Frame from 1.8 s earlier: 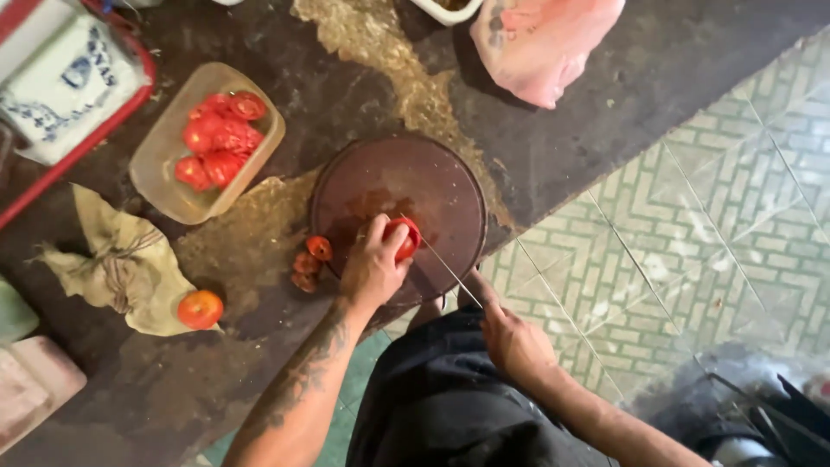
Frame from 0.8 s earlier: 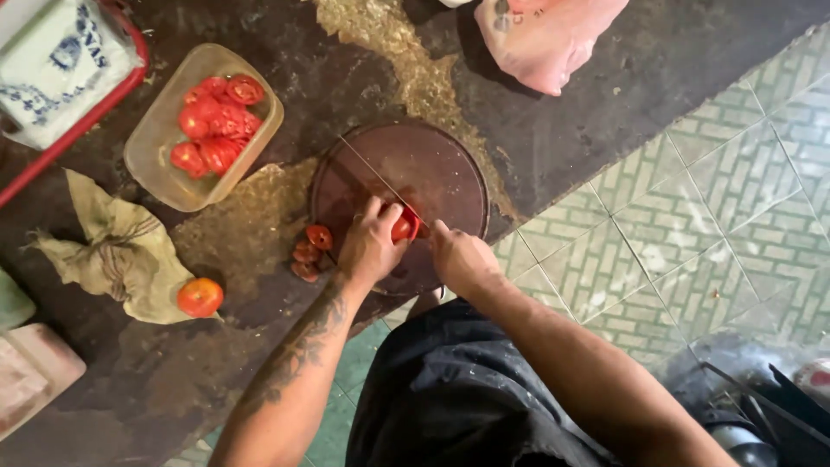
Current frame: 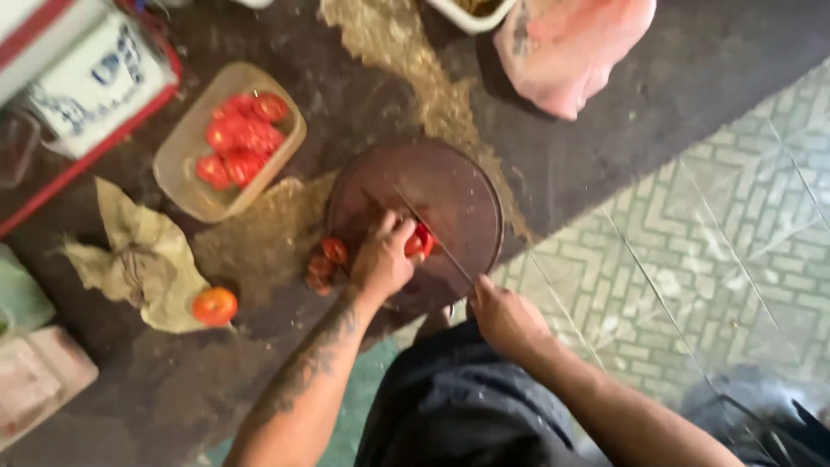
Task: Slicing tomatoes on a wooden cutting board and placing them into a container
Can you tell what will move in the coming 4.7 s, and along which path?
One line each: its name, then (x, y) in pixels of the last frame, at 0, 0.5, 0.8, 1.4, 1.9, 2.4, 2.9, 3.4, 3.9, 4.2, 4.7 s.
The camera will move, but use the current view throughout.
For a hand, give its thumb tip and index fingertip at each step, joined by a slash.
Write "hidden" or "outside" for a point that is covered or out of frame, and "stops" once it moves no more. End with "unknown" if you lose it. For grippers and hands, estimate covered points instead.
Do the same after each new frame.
kitchen knife: (447, 253) (419, 219) (458, 264) (440, 254) (413, 222) (452, 266) (449, 263) (446, 267) (446, 272) (458, 283) (406, 235)
right hand: (477, 304)/(475, 293) (448, 276)/(441, 257) (482, 300)/(481, 294) (469, 316)/(466, 300) (451, 287)/(435, 270) (488, 323)/(491, 314) (473, 311)/(466, 285) (475, 320)/(485, 317) (475, 311)/(462, 293) (494, 340)/(489, 325) (451, 299)/(448, 283)

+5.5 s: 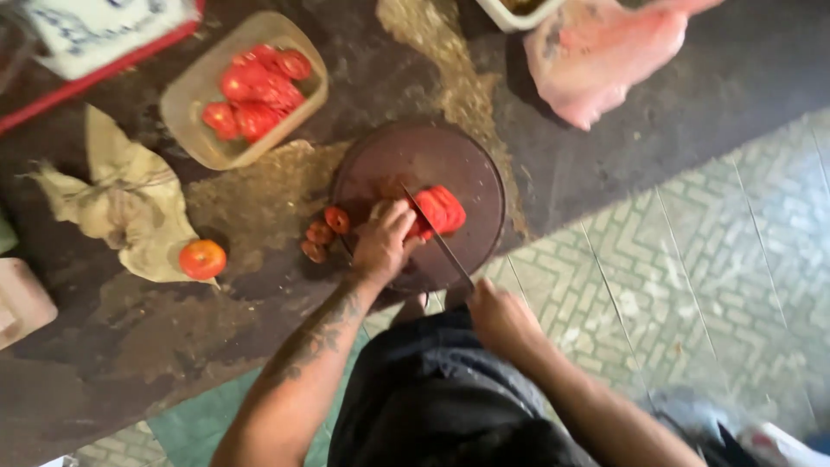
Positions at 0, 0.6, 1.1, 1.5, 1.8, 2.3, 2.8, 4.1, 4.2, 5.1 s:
kitchen knife: (446, 248) (402, 194) (432, 248) (434, 243) (429, 241) (449, 269) (439, 245) (449, 274) (450, 267) (403, 216)
left hand: (422, 240)/(416, 213) (418, 237)/(411, 217) (425, 238)/(414, 212) (422, 237)/(412, 216) (416, 242)/(413, 217) (420, 240)/(414, 218) (412, 236)/(409, 216) (407, 232)/(403, 217) (406, 235)/(401, 222) (410, 239)/(406, 224)
right hand: (475, 311)/(473, 304) (429, 251)/(437, 242) (453, 288)/(454, 268) (462, 296)/(465, 286) (469, 304)/(456, 278) (467, 312)/(473, 305) (468, 299)/(475, 295) (477, 326)/(482, 319) (476, 327)/(491, 327) (434, 277)/(431, 256)

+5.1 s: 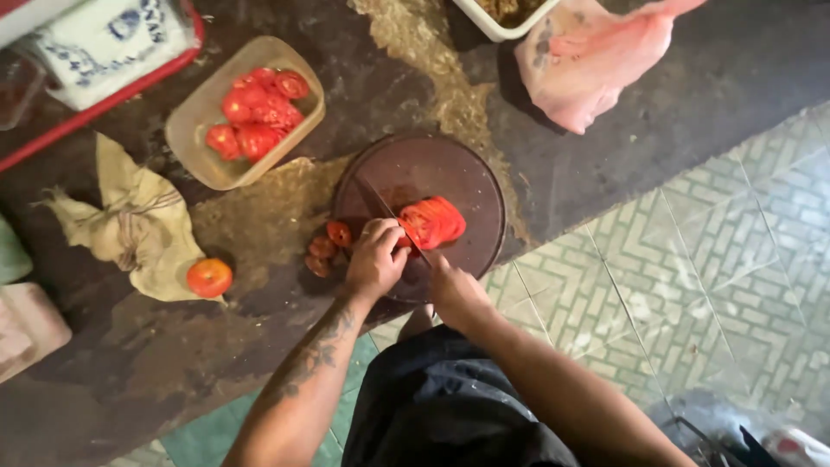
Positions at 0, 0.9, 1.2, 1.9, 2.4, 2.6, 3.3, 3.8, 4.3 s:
kitchen knife: (402, 226) (410, 234) (427, 260) (443, 277) (426, 271) (392, 231) (410, 250) (443, 282) (439, 250)
large red tomato: (429, 223) (430, 224) (429, 223) (423, 226) (424, 226) (425, 225) (424, 221) (431, 222) (445, 193)
left hand: (411, 248)/(405, 234) (403, 244)/(401, 230) (405, 248)/(401, 233) (401, 249)/(391, 239) (396, 249)/(387, 238) (398, 246)/(391, 236) (403, 243)/(394, 235) (398, 238)/(391, 227) (423, 281)/(403, 254)
right hand: (435, 285)/(432, 264) (445, 287)/(441, 274) (450, 306)/(458, 295) (477, 337)/(490, 335) (459, 326)/(474, 323) (428, 285)/(434, 275) (433, 295)/(442, 289) (465, 321)/(476, 313) (473, 290)/(475, 291)

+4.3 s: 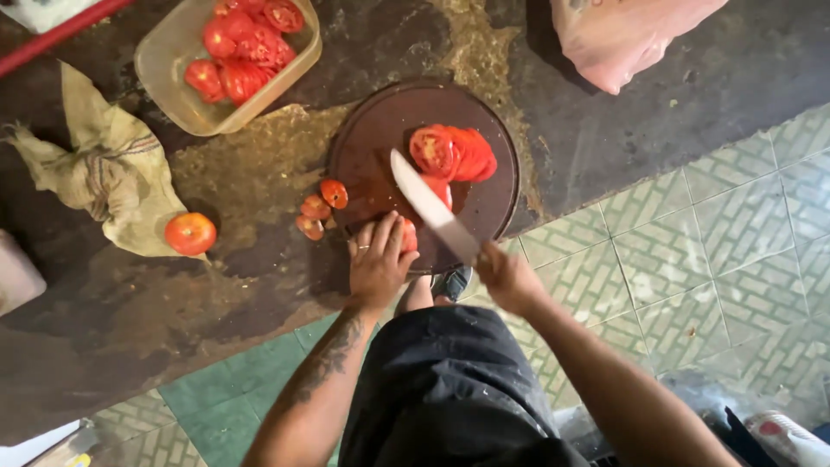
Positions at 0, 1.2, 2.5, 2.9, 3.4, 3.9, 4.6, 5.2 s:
kitchen knife: (441, 218) (432, 235) (431, 237) (452, 228) (534, 240) (530, 237) (301, 104) (370, 72)
orange-red tomato end piece: (406, 236) (420, 249) (361, 228) stops
thin tomato slices: (437, 192) (437, 192) (437, 192) (437, 192) (444, 207) (413, 186) (221, 75) (182, 68)
left hand: (420, 250)/(401, 219) (455, 263)/(407, 210) (403, 261)/(361, 239) (463, 266)/(438, 215) (465, 238)/(458, 215) (412, 199)/(405, 187) (212, 72)/(204, 79) (165, 49)/(161, 61)
right hand: (475, 264)/(476, 265) (454, 286)/(463, 286) (465, 281)/(468, 273) (496, 269)/(484, 238) (571, 305)/(570, 267) (565, 302)/(566, 262) (364, 157)/(338, 115) (424, 167)/(413, 97)

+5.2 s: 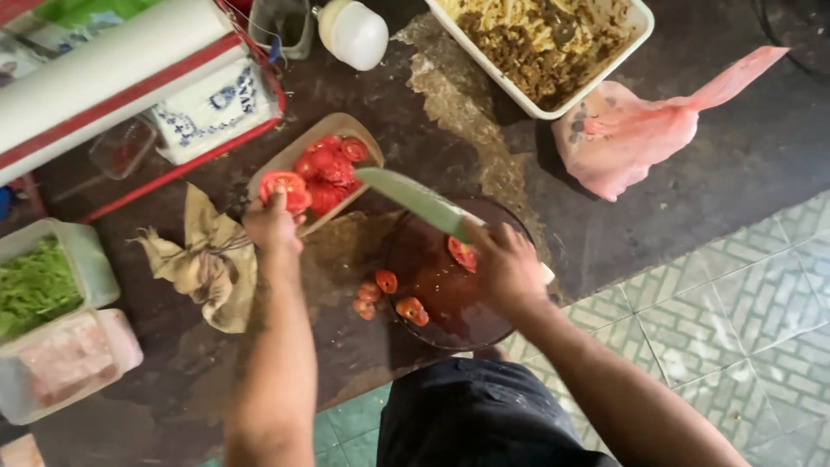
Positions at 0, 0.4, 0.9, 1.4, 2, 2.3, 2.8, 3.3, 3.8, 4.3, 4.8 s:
kitchen knife: (431, 205) (548, 280) (446, 262) (415, 202) (471, 306) (441, 323) (505, 317) (497, 331) (505, 327) (508, 335) (472, 296)
large red tomato: (467, 250) (497, 250) (416, 243) (350, 165) (341, 175) stops
small orange-red tomato: (267, 313) (267, 313) (267, 313) (267, 313) (282, 311) (305, 302) (452, 294) (453, 296) (458, 299) (458, 300) (454, 295)
orange-red tomato end piece: (412, 310) (412, 310) (412, 310) (412, 310) (412, 310) (410, 316) (382, 334) stops
red tomato stem cap: (386, 282) (386, 282) (386, 282) (386, 282) (386, 282) (387, 285) (363, 275) stops
left hand: (281, 185)/(275, 192) (523, 269)/(497, 227) (446, 245)/(410, 229) (363, 195)/(355, 176) (299, 332)/(276, 292) (320, 315)/(291, 287) (464, 312)/(453, 276) (459, 314)/(465, 290) stops
right hand: (469, 270)/(462, 222) (574, 337)/(569, 316) (466, 299)/(475, 304) (437, 252)/(448, 246) (484, 354)/(497, 361) (467, 364)/(469, 348) (535, 373)/(541, 371) (533, 380)/(534, 374) (505, 355)/(505, 338) (556, 399)/(549, 391) (499, 339)/(496, 321)

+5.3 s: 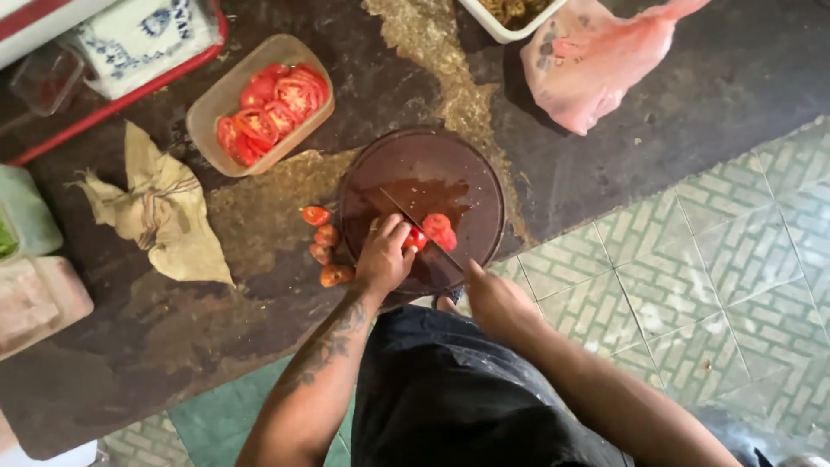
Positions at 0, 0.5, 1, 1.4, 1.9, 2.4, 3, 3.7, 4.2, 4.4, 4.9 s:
kitchen knife: (429, 237) (421, 230) (415, 226) (426, 242) (416, 231) (440, 265) (427, 247) (430, 249) (420, 246) (456, 283) (411, 238)
right hand: (470, 294)/(475, 284) (454, 280)/(447, 242) (456, 272)/(453, 260) (449, 277)/(449, 268) (455, 284)/(449, 266) (465, 308)/(457, 274) (461, 295)/(454, 262) (465, 308)/(473, 292) (448, 299)/(454, 271) (490, 329)/(495, 323) (442, 301)/(448, 272)

